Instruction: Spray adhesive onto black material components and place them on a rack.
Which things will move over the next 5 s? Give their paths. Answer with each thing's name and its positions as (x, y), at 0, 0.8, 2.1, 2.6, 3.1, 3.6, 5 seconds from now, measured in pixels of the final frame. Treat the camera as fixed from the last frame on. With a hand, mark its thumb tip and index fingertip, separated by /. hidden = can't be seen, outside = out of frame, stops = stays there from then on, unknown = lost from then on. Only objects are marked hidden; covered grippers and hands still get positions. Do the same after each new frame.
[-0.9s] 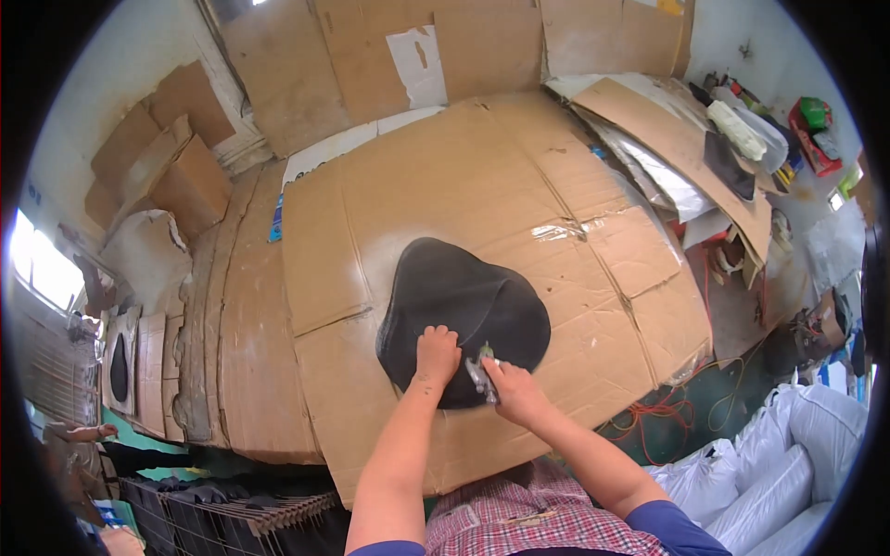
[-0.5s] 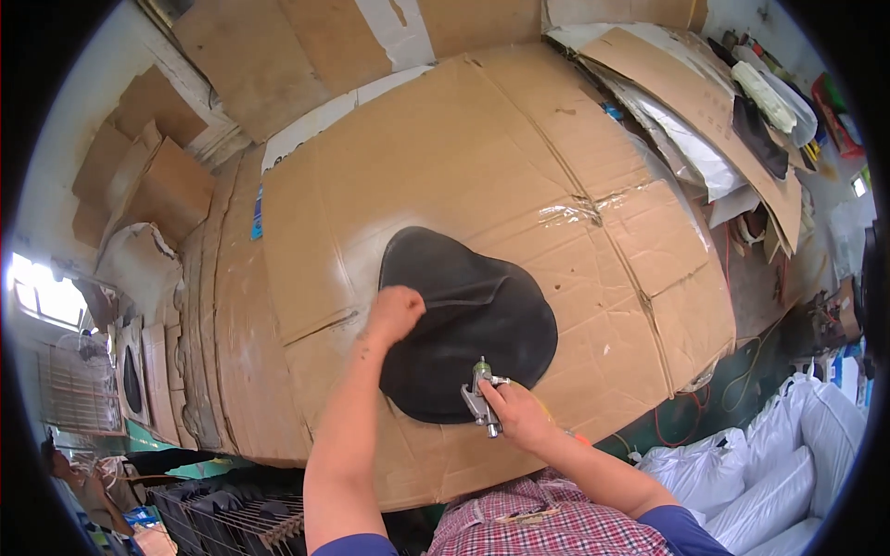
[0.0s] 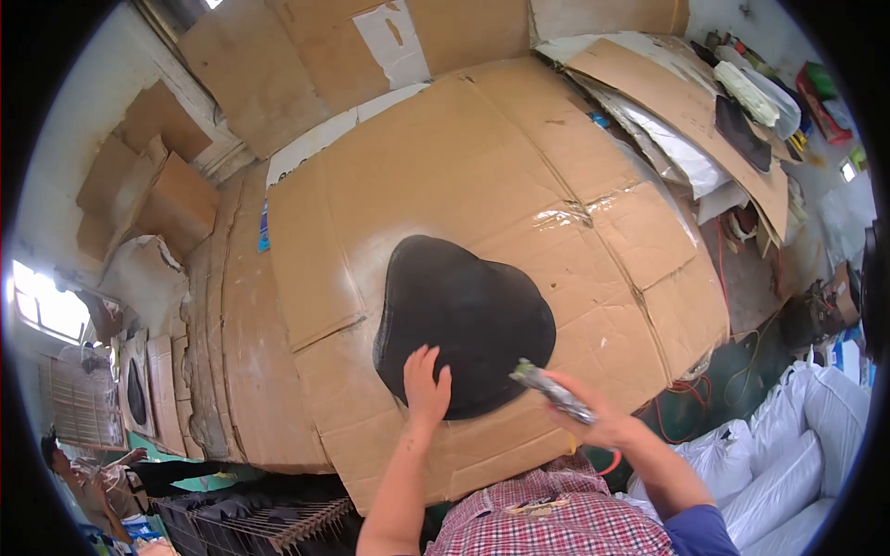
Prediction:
metal spray gun: (552, 392) (615, 514) (666, 476) (656, 504) (697, 472) (686, 455) (487, 385)
black saddle-shaped material piece: (464, 325) (424, 391) (424, 366) (446, 359) (449, 348) (445, 347) (130, 433)
left hand: (437, 363)/(427, 343) (362, 429)/(353, 420) (395, 387)/(386, 377) (404, 385)/(400, 386) (406, 376)/(395, 374) (415, 383)/(407, 371) (115, 463)/(107, 438)
right hand: (552, 418)/(545, 377) (605, 544)/(603, 507) (644, 525)/(659, 462) (647, 539)/(648, 497) (679, 515)/(692, 461) (669, 491)/(676, 441) (450, 333)/(447, 341)

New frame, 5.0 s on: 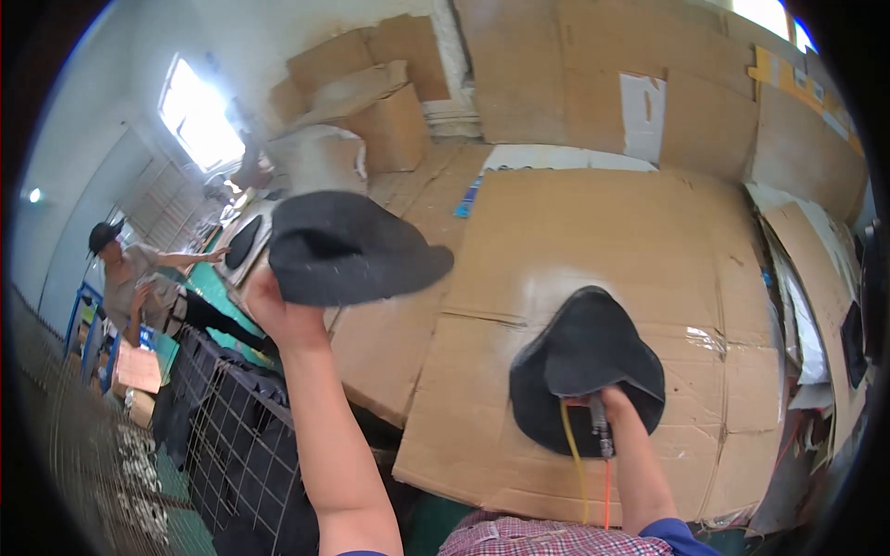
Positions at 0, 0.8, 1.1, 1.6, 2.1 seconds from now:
metal spray gun: (599, 417) (617, 425) stops
black saddle-shaped material piece: (350, 250) (304, 441) (290, 451) (226, 473) (269, 485)
left hand: (277, 261)/(288, 237) (225, 473)/(218, 450) (223, 480)/(219, 465) (215, 535)/(202, 528) (277, 533)/(273, 528)
right hand: (596, 363)/(587, 369) (362, 432)/(357, 420) (288, 412)/(275, 404) (255, 427)/(234, 417) (508, 437)/(502, 416)

